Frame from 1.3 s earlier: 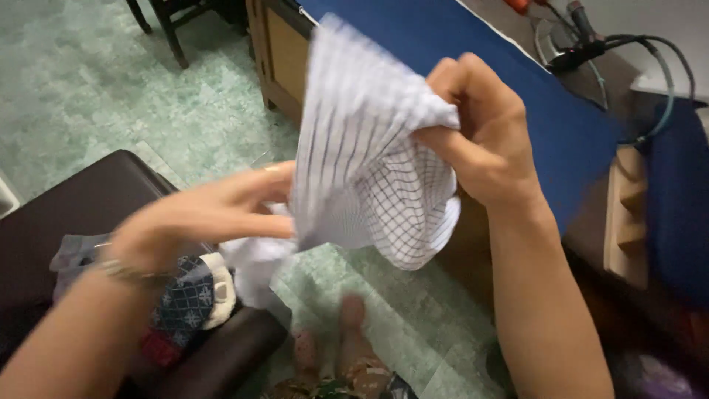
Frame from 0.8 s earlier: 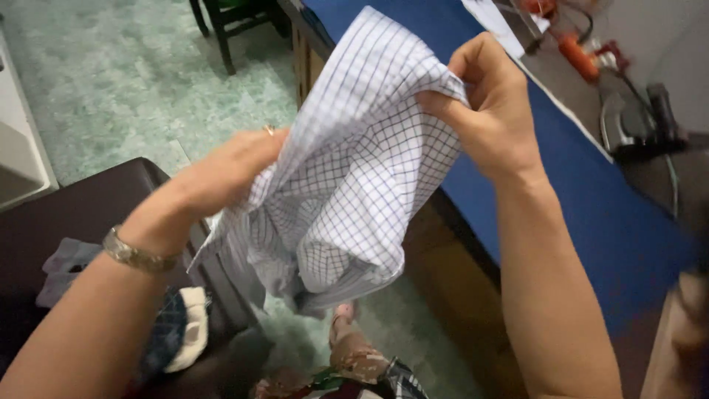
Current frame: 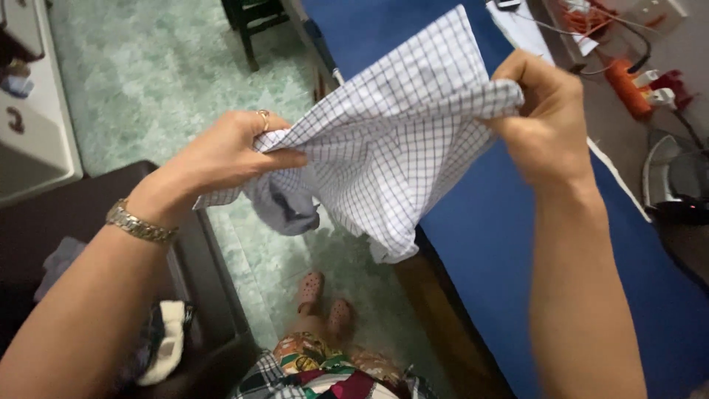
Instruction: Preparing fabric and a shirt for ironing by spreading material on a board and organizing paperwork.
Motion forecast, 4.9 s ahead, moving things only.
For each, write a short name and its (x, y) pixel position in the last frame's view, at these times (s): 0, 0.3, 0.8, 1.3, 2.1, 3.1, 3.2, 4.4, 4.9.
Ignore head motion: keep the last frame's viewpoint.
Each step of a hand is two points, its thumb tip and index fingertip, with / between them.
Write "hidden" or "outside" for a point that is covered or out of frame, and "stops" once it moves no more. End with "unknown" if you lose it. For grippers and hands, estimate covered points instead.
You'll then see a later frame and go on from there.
white checked shirt: (366, 150) (372, 141) (330, 131) (377, 125) (379, 127) (355, 97) (366, 100) (368, 121) (371, 113)
left hand: (306, 161)/(308, 154) (314, 121)/(308, 130) (306, 65)/(311, 75) (281, 112)/(291, 113) (270, 64)/(282, 69) outside outside (282, 13)/(298, 10) (281, 12)/(297, 15)
right hand: (465, 101)/(496, 107) (485, 95)/(501, 81) (409, 129)/(410, 121) (463, 48)/(455, 42) (504, 96)/(500, 90) (488, 165)/(481, 161) (500, 172)/(502, 163) (511, 163)/(523, 147) (513, 158)/(511, 147)

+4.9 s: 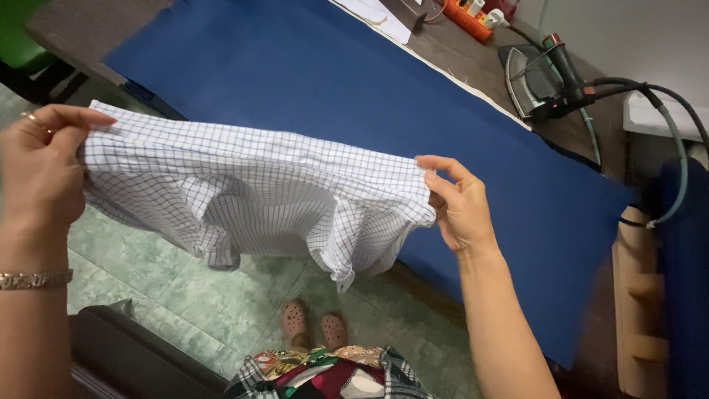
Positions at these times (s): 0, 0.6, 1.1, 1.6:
white checked shirt: (266, 194) (291, 184) (255, 211) (252, 218)
left hand: (84, 128)/(110, 123) (306, 221)/(270, 163) (219, 185)/(237, 204) (187, 191)/(210, 190)
right hand: (424, 173)/(417, 162) (343, 161)/(320, 147) (260, 152)/(229, 122) (327, 155)/(312, 121)

